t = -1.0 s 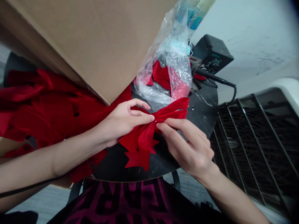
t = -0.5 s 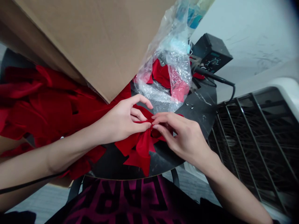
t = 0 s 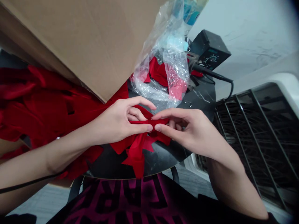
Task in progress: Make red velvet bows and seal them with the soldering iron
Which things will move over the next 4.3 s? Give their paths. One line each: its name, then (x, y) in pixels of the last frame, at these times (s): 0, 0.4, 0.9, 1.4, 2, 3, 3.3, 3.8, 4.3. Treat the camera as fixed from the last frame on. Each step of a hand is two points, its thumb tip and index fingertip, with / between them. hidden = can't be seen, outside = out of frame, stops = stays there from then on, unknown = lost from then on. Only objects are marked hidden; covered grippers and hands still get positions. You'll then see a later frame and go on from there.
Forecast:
red velvet bow: (149, 129) (149, 125) (148, 122) (149, 119) (149, 109) (151, 114) (148, 113) (147, 118) (146, 121)
black soldering iron: (211, 73) (211, 73) (211, 73) (211, 73) (211, 73) (211, 72) (219, 71) (205, 108) (191, 126)
left hand: (156, 130)/(157, 113) (152, 126)/(155, 119) (149, 118)/(153, 111) (149, 115)/(148, 110) (147, 104)/(143, 98) (150, 109)/(153, 110) (146, 111)/(151, 107) (145, 115)/(150, 111) (144, 118)/(152, 112)
right hand: (155, 127)/(153, 125) (160, 123)/(156, 118) (157, 122)/(158, 120) (162, 125)/(157, 126) (150, 120)/(146, 123) (199, 67)/(203, 66) (212, 64)/(214, 68) (206, 109)/(208, 108) (180, 122)/(184, 122)

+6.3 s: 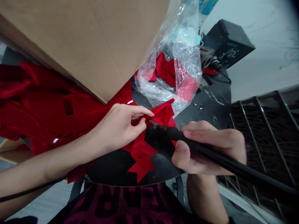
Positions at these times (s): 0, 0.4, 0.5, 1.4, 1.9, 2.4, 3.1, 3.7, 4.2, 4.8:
red velvet bow: (148, 124) (148, 125) (148, 125) (150, 120) (153, 117) (155, 121) outside hidden hidden hidden
black soldering iron: (199, 148) (195, 148) (195, 149) (280, 92) (243, 68) (232, 70) stops
red velvet bow: hidden hidden hidden hidden hidden hidden (29, 164) (45, 144) (78, 146) (128, 147)
left hand: (147, 121)/(156, 116) (147, 121)/(156, 116) (147, 121)/(156, 115) (147, 118)/(155, 115) (157, 115)/(156, 103) (159, 127)/(159, 105) outside (30, 184)/(21, 202) unknown
right hand: (171, 139)/(180, 141) (168, 136)/(175, 140) (169, 137)/(175, 141) (287, 85)/(293, 93) (226, 61)/(231, 63) (214, 69)/(211, 70) (158, 113)/(156, 106) (40, 147)/(54, 136) unknown

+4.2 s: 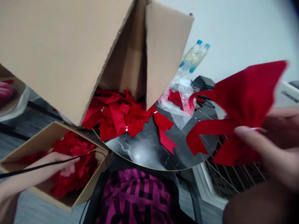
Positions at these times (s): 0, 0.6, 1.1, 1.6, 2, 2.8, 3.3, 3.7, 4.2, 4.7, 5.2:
red velvet bow: (142, 128) (172, 127) (173, 132) (171, 132) (171, 133) (171, 133) (171, 133) (171, 133) (171, 133) (171, 133) (183, 113)
short red velvet strip: hidden hidden hidden hidden (185, 98) (203, 96) (189, 99) (184, 99) (185, 102) (190, 107) (214, 124)

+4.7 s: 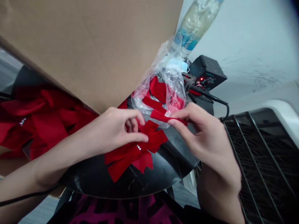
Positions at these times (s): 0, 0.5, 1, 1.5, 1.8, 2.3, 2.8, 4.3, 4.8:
red velvet bow: (139, 148) (151, 128) (152, 133) (155, 133) (154, 133) (157, 133) (157, 132) (159, 130) (155, 144)
short red velvet strip: (164, 117) (191, 155) (157, 131) (158, 132) (157, 132) (159, 131) (160, 132) (159, 132) (156, 140)
left hand: (152, 140)/(145, 130) (156, 137)/(152, 129) (155, 132)/(158, 127) (157, 138)/(152, 132) (156, 134)/(151, 127) (157, 133)/(149, 127) (161, 133)/(145, 127) (154, 136)/(152, 124) (159, 141)/(155, 144)
right hand: (169, 122)/(169, 123) (188, 158)/(192, 161) (163, 140)/(162, 139) (161, 137)/(160, 136) (162, 137)/(163, 136) (161, 135)/(163, 134) (163, 135)/(164, 135) (165, 136)/(169, 136) (165, 158)/(160, 162)

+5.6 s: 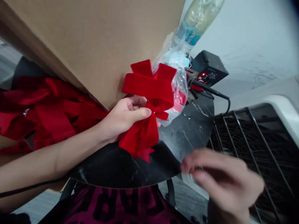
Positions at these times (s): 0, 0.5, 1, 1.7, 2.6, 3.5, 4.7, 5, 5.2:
red velvet bow: (150, 112) (154, 119) (157, 117) (156, 121) (153, 128) (155, 129) (151, 140) (154, 134) (155, 132)
short red velvet strip: (160, 115) (161, 125) (157, 125) (159, 128) (159, 134) (157, 129) hidden hidden hidden
left hand: (156, 116)/(150, 109) (159, 124)/(150, 114) (155, 125)/(148, 117) (158, 124)/(150, 118) (155, 125)/(152, 131) (156, 127)/(154, 124) (158, 141)/(157, 120) (158, 142)/(159, 119) (159, 137)/(159, 129)
right hand: (179, 163)/(175, 157) (202, 107)/(191, 117) (156, 134)/(161, 128) (161, 135)/(161, 144) (180, 161)/(177, 145) (168, 143)/(159, 138) (156, 140)/(157, 136) (159, 134)/(162, 132) (158, 131)/(162, 129)

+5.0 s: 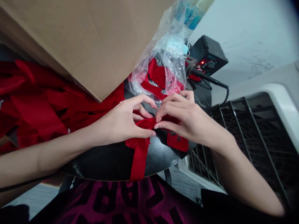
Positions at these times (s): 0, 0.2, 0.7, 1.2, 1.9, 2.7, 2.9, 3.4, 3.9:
black soldering iron: (208, 78) (208, 78) (208, 78) (208, 78) (208, 78) (208, 78) (208, 76) (243, 90) hidden
red velvet bow: (151, 126) (153, 123) (154, 124) (154, 119) (152, 109) (151, 106) (150, 102) (148, 110) (147, 115)
left hand: (156, 133)/(157, 110) (157, 128)/(156, 120) (158, 130)/(155, 122) (156, 121)/(147, 117) (152, 110)/(147, 97) (152, 103)/(153, 101) (150, 100)/(152, 100) (149, 109)/(152, 108) (145, 114)/(152, 111)
right hand: (156, 126)/(159, 123) (155, 122)/(160, 120) (157, 124)/(156, 122) (160, 128)/(164, 126) (154, 124)/(155, 119) (195, 78)/(199, 76) (194, 71)/(198, 69) (245, 89)/(245, 93) unknown

